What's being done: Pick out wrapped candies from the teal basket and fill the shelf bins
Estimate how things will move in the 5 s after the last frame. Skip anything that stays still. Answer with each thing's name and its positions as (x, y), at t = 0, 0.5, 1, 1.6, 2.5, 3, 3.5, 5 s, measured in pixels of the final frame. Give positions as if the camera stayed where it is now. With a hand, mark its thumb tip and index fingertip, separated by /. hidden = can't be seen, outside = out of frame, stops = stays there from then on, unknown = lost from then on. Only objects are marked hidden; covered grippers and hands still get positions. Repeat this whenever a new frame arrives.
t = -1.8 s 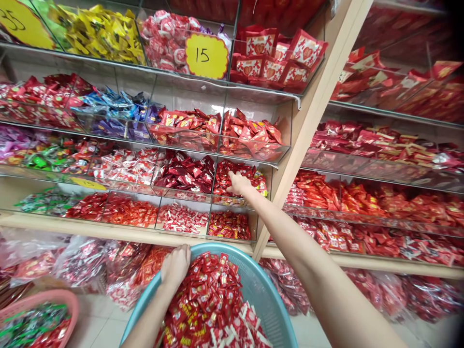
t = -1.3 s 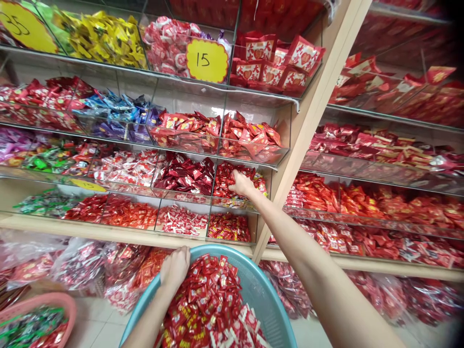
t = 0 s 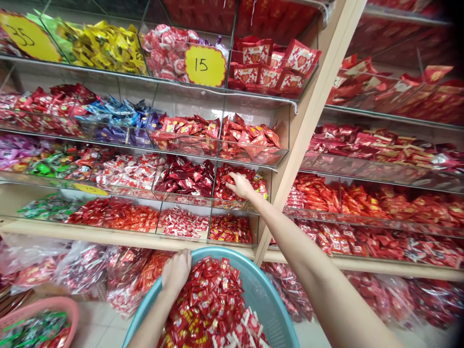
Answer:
handful of small red wrapped candies: hidden hidden (241, 173) (239, 234) (238, 253) (242, 252) (228, 261) (227, 269)
left hand: (190, 252)/(189, 257) (190, 252)/(189, 257) (190, 252)/(189, 257) (191, 251)/(190, 254) (225, 276)/(227, 272) (223, 266)/(220, 265) (224, 272)/(224, 260) (220, 272)/(225, 259)
right hand: (228, 184)/(228, 177) (225, 190)/(223, 183) (234, 170)/(236, 170) (235, 220)/(236, 215) (237, 246)/(238, 248) (243, 245)/(244, 249) (234, 251)/(234, 255) (225, 261)/(224, 260)

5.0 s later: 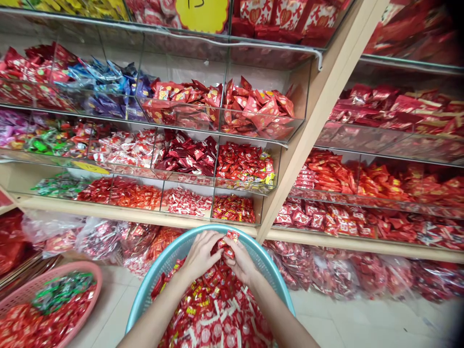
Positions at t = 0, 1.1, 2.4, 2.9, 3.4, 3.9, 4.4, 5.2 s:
left hand: (221, 249)/(227, 236) (199, 245)/(201, 237) (200, 230)/(202, 231) (211, 243)/(213, 240) (214, 262)/(230, 254) (207, 251)/(209, 248) (204, 257)/(206, 250) (222, 265)/(224, 256)
right hand: (226, 238)/(225, 237) (228, 237)/(228, 239) (216, 251)/(214, 251) (219, 248)/(218, 250) (217, 261)/(214, 260) (226, 247)/(221, 245) (234, 239)/(229, 237) (222, 240)/(220, 242)

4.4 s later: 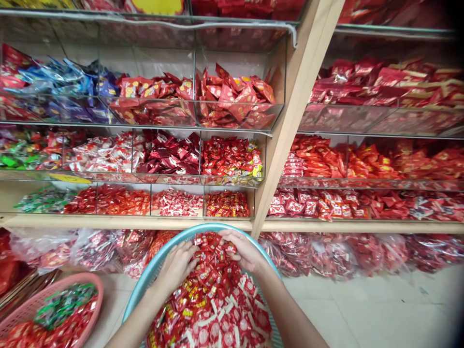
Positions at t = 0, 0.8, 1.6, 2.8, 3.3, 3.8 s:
left hand: (197, 258)/(199, 251) (213, 265)/(215, 255) (209, 259)/(216, 250) (218, 249)/(219, 244) (205, 232)/(203, 228) (211, 239)/(219, 226)
right hand: (225, 237)/(220, 235) (212, 239)/(211, 241) (230, 227)/(227, 226) (220, 234)/(222, 218) (234, 226)/(235, 219) unknown

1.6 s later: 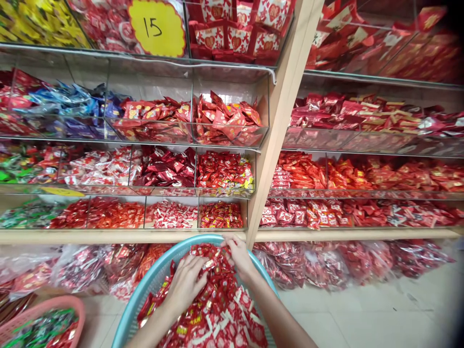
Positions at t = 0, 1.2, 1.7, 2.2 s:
left hand: (204, 272)/(211, 263) (213, 261)/(214, 256) (200, 244)/(198, 240) (206, 251)/(214, 238)
right hand: (225, 239)/(222, 238) (215, 246)/(217, 230) (229, 238)/(229, 230) unknown

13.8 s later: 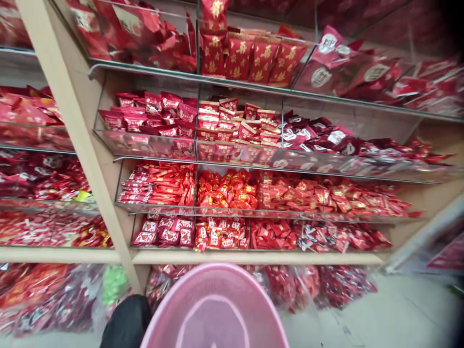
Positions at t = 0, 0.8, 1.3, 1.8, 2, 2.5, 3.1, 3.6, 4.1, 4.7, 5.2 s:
empty pink plastic basket: hidden (191, 324) (207, 287) (198, 268) (189, 269) stops
red candy packet with white label: hidden hidden hidden hidden hidden (215, 233) (234, 253) (232, 299) (214, 252) (215, 249) (217, 271)

